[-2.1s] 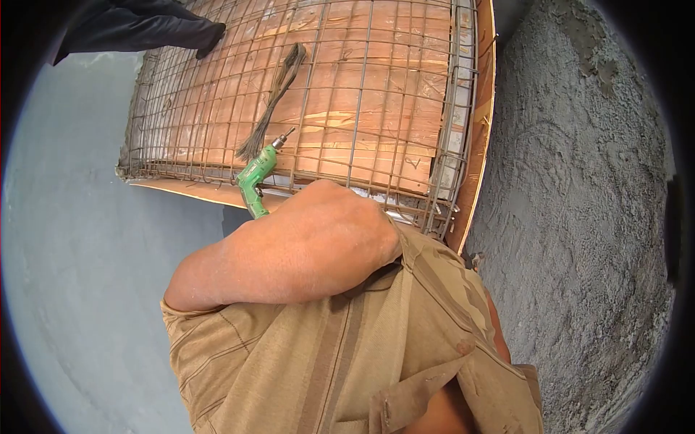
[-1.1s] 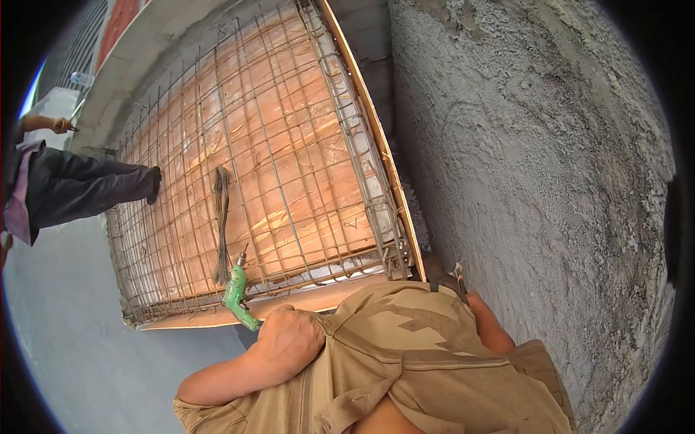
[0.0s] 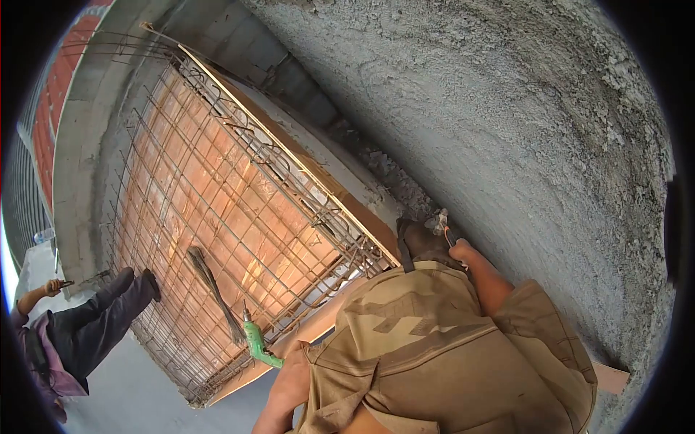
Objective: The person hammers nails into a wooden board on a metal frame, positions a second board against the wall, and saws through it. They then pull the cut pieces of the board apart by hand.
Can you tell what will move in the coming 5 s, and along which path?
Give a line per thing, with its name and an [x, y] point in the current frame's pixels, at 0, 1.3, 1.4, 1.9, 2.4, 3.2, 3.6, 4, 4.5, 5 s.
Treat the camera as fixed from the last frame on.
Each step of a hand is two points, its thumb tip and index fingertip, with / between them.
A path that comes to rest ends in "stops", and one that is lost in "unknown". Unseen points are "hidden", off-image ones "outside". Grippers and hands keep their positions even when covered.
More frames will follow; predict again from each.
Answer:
hammer with orange and black handle: [446, 231] [449, 240] [448, 240] [438, 212] [347, 221] [368, 205] [355, 179] [357, 151] [358, 159] [363, 153]
small metal nail: hidden hidden hidden hidden hidden hidden [244, 323] [260, 209] [284, 230] [254, 75]
left hand: [327, 370]/[326, 356] [300, 383]/[306, 369] [295, 385]/[304, 369] [308, 397]/[308, 388] [289, 383]/[295, 375] [297, 369]/[301, 354] [240, 333]/[250, 330] [257, 211]/[264, 213] [282, 231]/[285, 229] [254, 78]/[255, 79]
right hand: [450, 251]/[454, 250] [447, 259]/[452, 258] [447, 258]/[452, 257] [453, 244]/[452, 233] [386, 242]/[376, 224] [397, 238]/[393, 218] [378, 216]/[377, 197] [371, 187]/[370, 173] [356, 183]/[365, 179] [360, 164]/[366, 161]

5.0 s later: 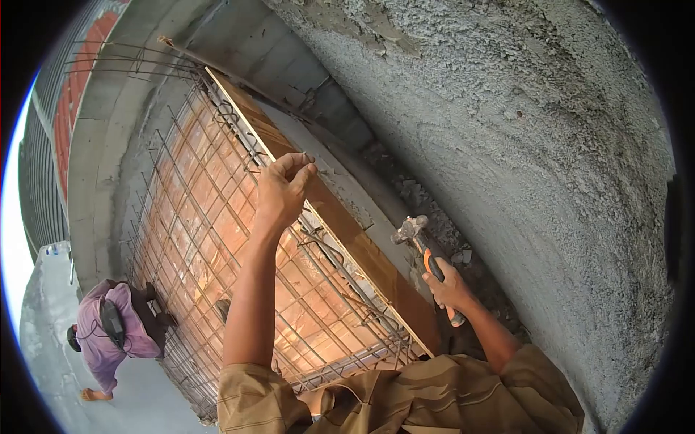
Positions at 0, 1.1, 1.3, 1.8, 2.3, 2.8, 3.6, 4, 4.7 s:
hammer with orange and black handle: [428, 258] [359, 200] [348, 169] [337, 161] [340, 160] [353, 163] [337, 163] [340, 157] [334, 122]
left hand: [311, 167]/[311, 164] [302, 156]/[303, 156] [300, 158]/[301, 157] [300, 162]/[302, 157] [298, 163]/[298, 159] [300, 156]/[300, 151] [246, 118]/[225, 98] stops
right hand: [424, 275]/[428, 266] [357, 211]/[362, 213] [345, 179]/[349, 184] [336, 168]/[341, 173] [338, 167]/[343, 171] [348, 172]/[354, 178] [335, 167]/[339, 173] [337, 161]/[340, 169] [334, 124]/[335, 128]

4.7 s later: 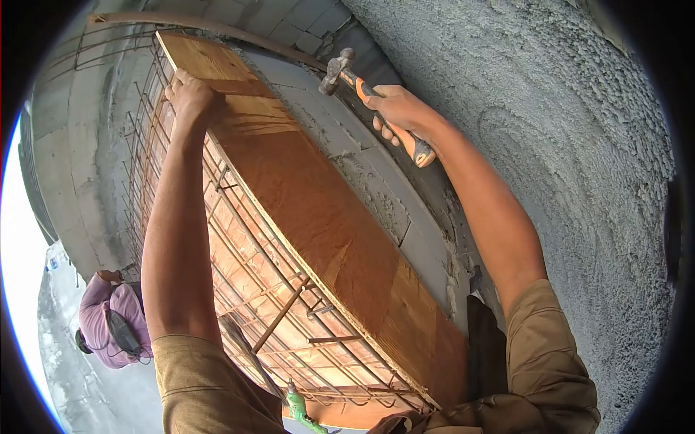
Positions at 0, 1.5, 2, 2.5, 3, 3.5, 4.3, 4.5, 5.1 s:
hammer with orange and black handle: [367, 95] [361, 107] [387, 116] [446, 225] [534, 341] [531, 359] [350, 412] [345, 379] [360, 387]
left hand: [217, 95]/[175, 72] [221, 94]/[178, 71] [225, 91]/[182, 72] [221, 89]/[178, 70] [208, 89]/[185, 68] [171, 270]/[158, 233] [384, 417]/[373, 403] [381, 419]/[374, 407] [380, 428]/[376, 416]
right hand: [367, 101]/[368, 106] [363, 115]/[361, 97] [377, 129]/[385, 108] [443, 239]/[446, 218] [525, 352]/[532, 350] [524, 374]/[524, 372] outside [358, 418]/[350, 409] [391, 422]/[385, 414]

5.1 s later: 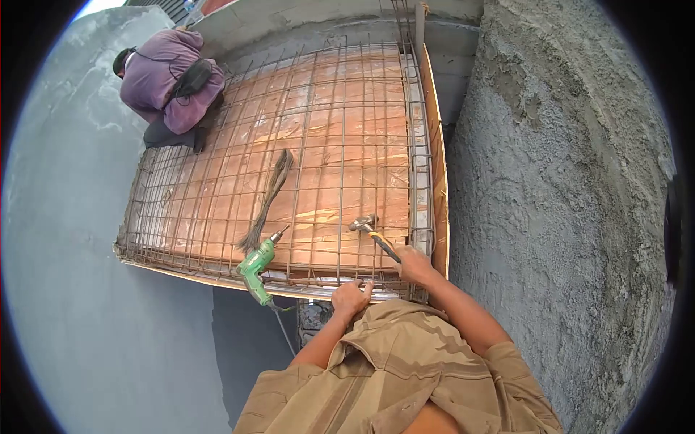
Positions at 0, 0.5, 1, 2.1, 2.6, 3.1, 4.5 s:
left hand: [372, 284]/[361, 285] [368, 283]/[359, 288] [372, 284]/[363, 290] [384, 312]/[380, 302] [395, 307]/[392, 301] [396, 303]/[396, 297] [400, 307]/[400, 300]
right hand: [397, 266]/[399, 254] [432, 265]/[452, 240] [434, 272]/[452, 246] [439, 267]/[455, 250] [441, 268]/[448, 253] [502, 402]/[511, 395] unknown

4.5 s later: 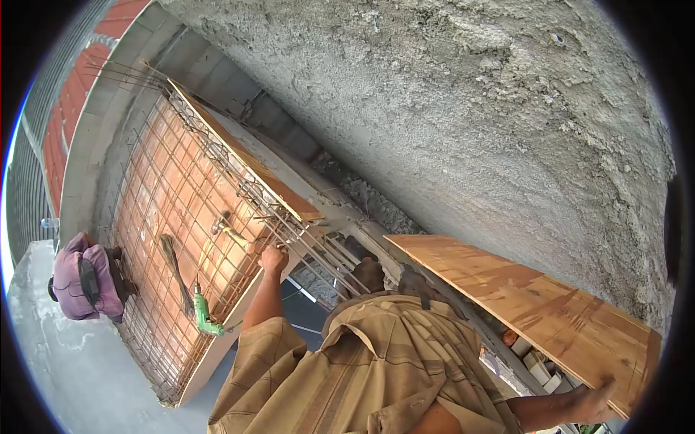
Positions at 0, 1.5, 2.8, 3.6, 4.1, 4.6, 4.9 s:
wide knotty plywood board: [538, 304] [395, 196] [280, 119] [269, 115] [265, 104] [244, 91] [253, 103]
left hand: [284, 248]/[282, 244] [321, 195]/[329, 190] [237, 138]/[248, 135] [236, 141]/[244, 140] [231, 144]/[240, 141] [232, 120]/[250, 118] [235, 130]/[249, 131]
right hand: [616, 376]/[622, 386] [522, 306]/[515, 297] [412, 210]/[414, 204] [429, 199]/[433, 190] [448, 175]/[454, 167] [445, 181]/[458, 163] [428, 172]/[440, 155]

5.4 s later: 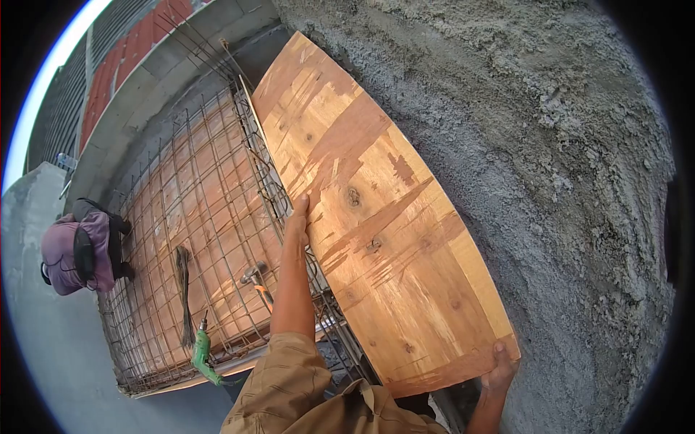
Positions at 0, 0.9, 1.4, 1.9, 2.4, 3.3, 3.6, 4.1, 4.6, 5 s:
wide knotty plywood board: [369, 212] [371, 207] [366, 199] [369, 199] [355, 195] [369, 203] [372, 204] [420, 236] [232, 337] [118, 361]
left hand: [305, 192]/[314, 199] [309, 193]/[310, 202] [309, 196]/[314, 202] [312, 198]/[315, 203] [311, 198]/[314, 202] [319, 197]/[315, 204] [326, 203]/[337, 204] [297, 200]/[314, 192] unknown
right hand: [500, 345]/[504, 324] [500, 328]/[503, 303] [503, 323]/[502, 308] [502, 324]/[501, 308] [495, 306]/[492, 299] [480, 270]/[483, 269] [499, 307]/[503, 304] [562, 414]/[571, 406] [533, 346]/[530, 332] [327, 425]/[319, 410]

